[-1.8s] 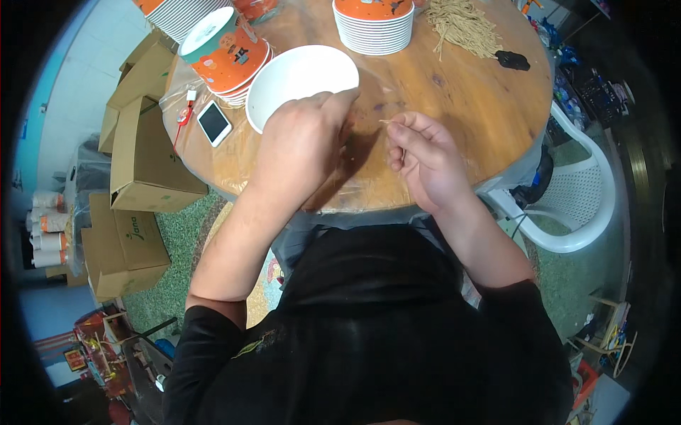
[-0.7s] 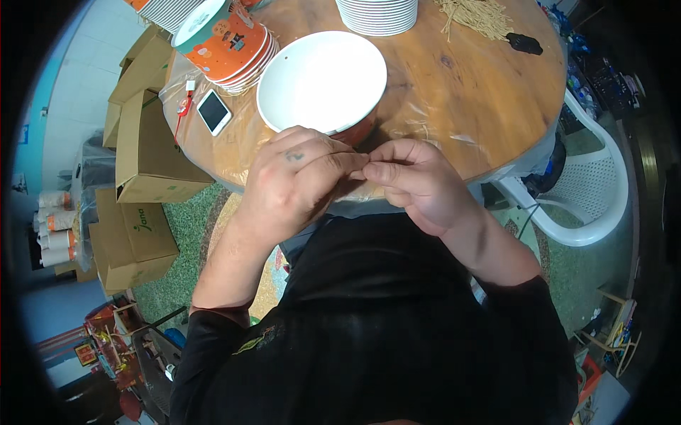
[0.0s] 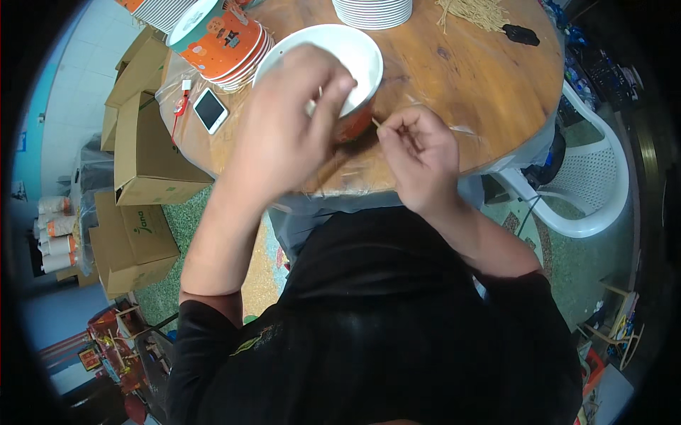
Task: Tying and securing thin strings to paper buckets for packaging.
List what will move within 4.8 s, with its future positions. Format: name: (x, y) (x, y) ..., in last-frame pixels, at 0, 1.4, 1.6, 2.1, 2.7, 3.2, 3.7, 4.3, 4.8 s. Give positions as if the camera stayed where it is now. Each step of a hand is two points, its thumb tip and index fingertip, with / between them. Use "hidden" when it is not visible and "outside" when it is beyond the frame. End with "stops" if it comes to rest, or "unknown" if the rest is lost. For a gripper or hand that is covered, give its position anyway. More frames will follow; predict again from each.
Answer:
orange paper bucket with white interior: (338, 74) (324, 74) (324, 74) (314, 67) (325, 67) (336, 70) (345, 74) (352, 68) (352, 68)
thin tan string: (377, 123) (357, 108) (355, 112) (357, 103) (358, 92) (380, 99) (373, 93) (374, 93) (367, 83)
left hand: (353, 85)/(343, 78) (347, 104)/(348, 101) (344, 93)/(340, 84) (357, 95)/(340, 111) (352, 88)/(351, 83) (360, 103)/(367, 93) (361, 102)/(360, 78) (360, 107)/(356, 95) (364, 101)/(362, 101)
right hand: (378, 135)/(381, 132) (360, 111)/(361, 113) (354, 118)/(355, 118) (359, 111)/(357, 108) (364, 116)/(364, 113) (408, 81)/(415, 81) (385, 77)/(390, 64) (383, 80)/(391, 77) (378, 85)/(378, 62)

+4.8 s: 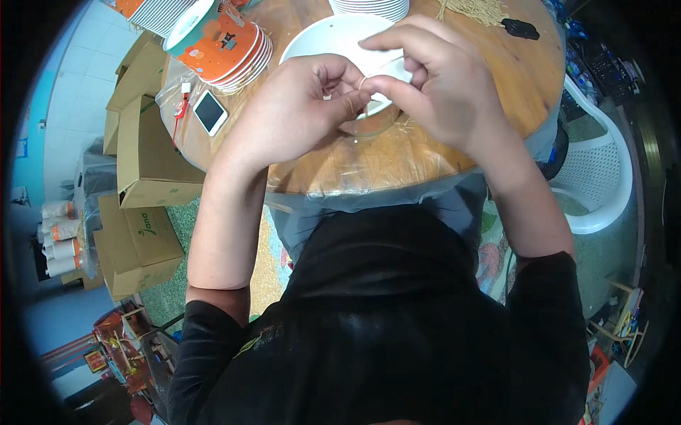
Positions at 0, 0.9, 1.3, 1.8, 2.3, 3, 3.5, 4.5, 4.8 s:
thin tan string: (364, 81) (371, 83) (379, 79) (377, 85) (374, 88) (372, 86) (378, 71) (379, 70) (373, 86)
left hand: (362, 99)/(360, 99) (362, 88)/(358, 83) (376, 115)/(375, 94) (368, 104)/(368, 97) (353, 106)/(358, 100) (362, 119)/(357, 117) (379, 82)/(369, 67) (365, 65)/(367, 54) (368, 84)/(378, 61)
right hand: (375, 83)/(374, 60) (373, 101)/(375, 100) (391, 91)/(377, 96) (396, 83)/(388, 73) (389, 95)/(377, 83) (391, 69)/(388, 69) (397, 86)/(391, 73) (375, 91)/(371, 91) (378, 90)/(369, 96)

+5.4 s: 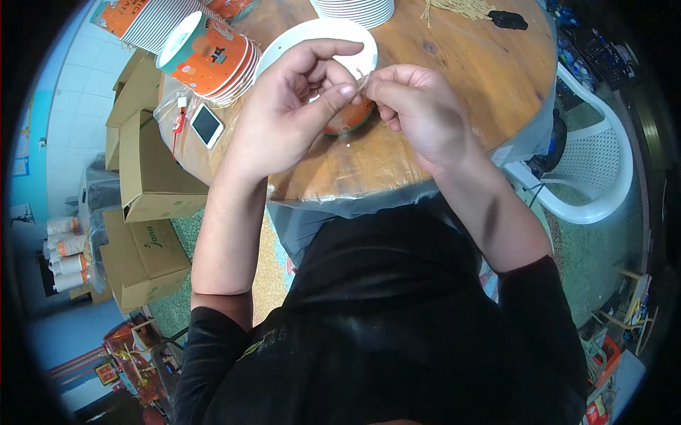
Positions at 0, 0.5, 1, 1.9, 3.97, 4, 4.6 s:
orange paper bucket with white interior: (322, 72) (317, 69) (317, 70) (313, 69) (337, 71) (338, 71) (327, 79)
thin tan string: (362, 81) (366, 68) (354, 79) (360, 77) (385, 95) (388, 89) (399, 64)
left hand: (357, 89)/(365, 51) (351, 77)/(353, 77) (351, 73)/(354, 64) (351, 78)/(356, 69) (326, 110)/(323, 110) (322, 111)/(319, 111) (316, 116)/(265, 75)
right hand: (365, 85)/(357, 94) (369, 83)/(375, 61) (367, 75)/(359, 63) (361, 85)/(377, 81) (448, 96)/(435, 84) (456, 84)/(446, 75) (448, 45)/(433, 53)

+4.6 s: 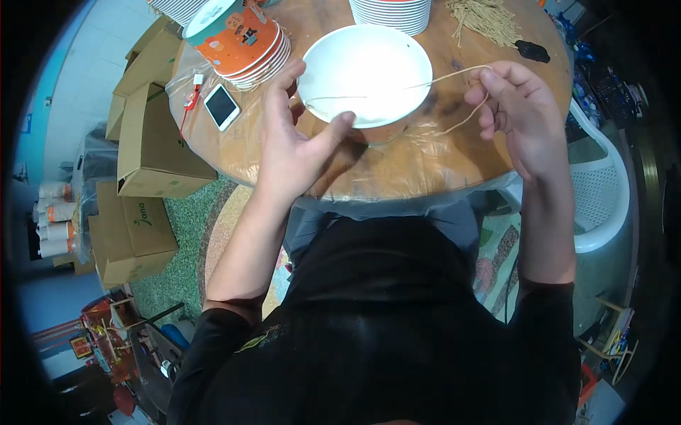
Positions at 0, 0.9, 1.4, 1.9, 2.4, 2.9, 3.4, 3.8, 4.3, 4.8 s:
orange paper bucket with white interior: (365, 81) (369, 107) (367, 113) (379, 110) (379, 110) (379, 110) (379, 110) (376, 114) (368, 106) (372, 106)
thin tan string: (436, 80) (438, 81) (439, 74) (445, 79) (453, 79) (417, 72) (424, 81) (432, 117) (427, 124) (430, 125)
left hand: (345, 115)/(300, 65) (310, 96)/(279, 67) (300, 97)/(285, 71) (433, 160)/(438, 134) (425, 166)/(435, 147) (399, 200)/(425, 174) (398, 180)/(413, 169) (390, 124)/(399, 110) (395, 135)/(398, 126) (402, 137)/(404, 121)
right hand: (486, 71)/(469, 75) (489, 83)/(469, 86) (495, 84)/(468, 80) (494, 89)/(464, 87) (504, 94)/(474, 90) (399, 201)/(399, 165) (415, 179)/(424, 174) (428, 151)/(435, 148) (415, 153)/(422, 149) (417, 152)/(423, 148)

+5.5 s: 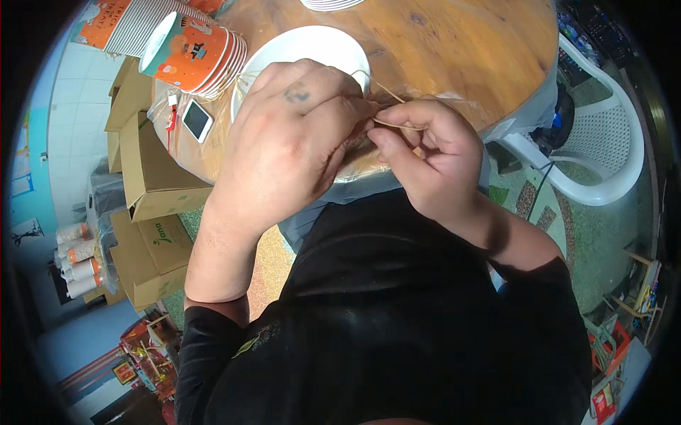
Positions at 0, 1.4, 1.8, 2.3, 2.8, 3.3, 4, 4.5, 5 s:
orange paper bucket with white interior: (304, 81) (304, 83) (297, 81) (291, 85) (287, 84) (288, 84) (292, 76) (301, 71) (304, 72)
thin tan string: (387, 92) (371, 80) (384, 46) (357, 77) (360, 89) (361, 97) (356, 88) (383, 79) (381, 98)
left hand: (353, 134)/(367, 104) (350, 103)/(350, 99) (341, 106)/(342, 96) (351, 93)/(343, 93) (345, 90)/(336, 85) (356, 91)/(341, 88) (359, 102)/(359, 67) (365, 112)/(361, 97) (362, 105)/(364, 94)
right hand: (377, 133)/(386, 122) (366, 111)/(374, 108) (402, 59)/(402, 47) (380, 71)/(366, 76) (381, 84)/(378, 65) (378, 99)/(381, 78) (369, 92)/(381, 75) (385, 94)/(390, 72) (386, 102)/(393, 81)

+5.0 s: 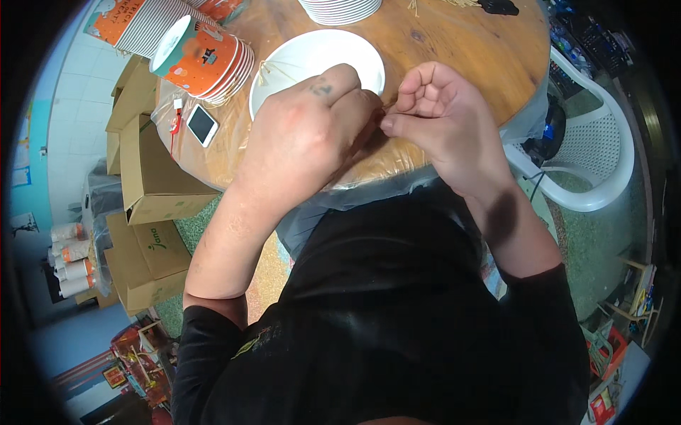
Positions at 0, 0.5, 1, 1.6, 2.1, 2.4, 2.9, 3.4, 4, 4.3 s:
thin tan string: (384, 109) (378, 100) (378, 110) (363, 110) (363, 91) (371, 110) (385, 86) (391, 96) (386, 98) (376, 109)
left hand: (367, 115)/(369, 105) (365, 101)/(369, 103) (367, 102)/(364, 104) (363, 95)/(361, 91) (346, 87)/(354, 59) (370, 102)/(390, 82) (373, 101)/(393, 53) (378, 112)/(393, 78) (384, 99)/(397, 83) (371, 96)/(369, 103)
right hand: (389, 112)/(395, 94) (397, 111)/(405, 107) (391, 122)/(402, 117) (389, 124)/(388, 125) (384, 99)/(373, 90) (379, 100)/(369, 92) (403, 87)/(385, 90) (411, 104)/(406, 91) (391, 109)/(392, 101) (395, 116)/(401, 113)

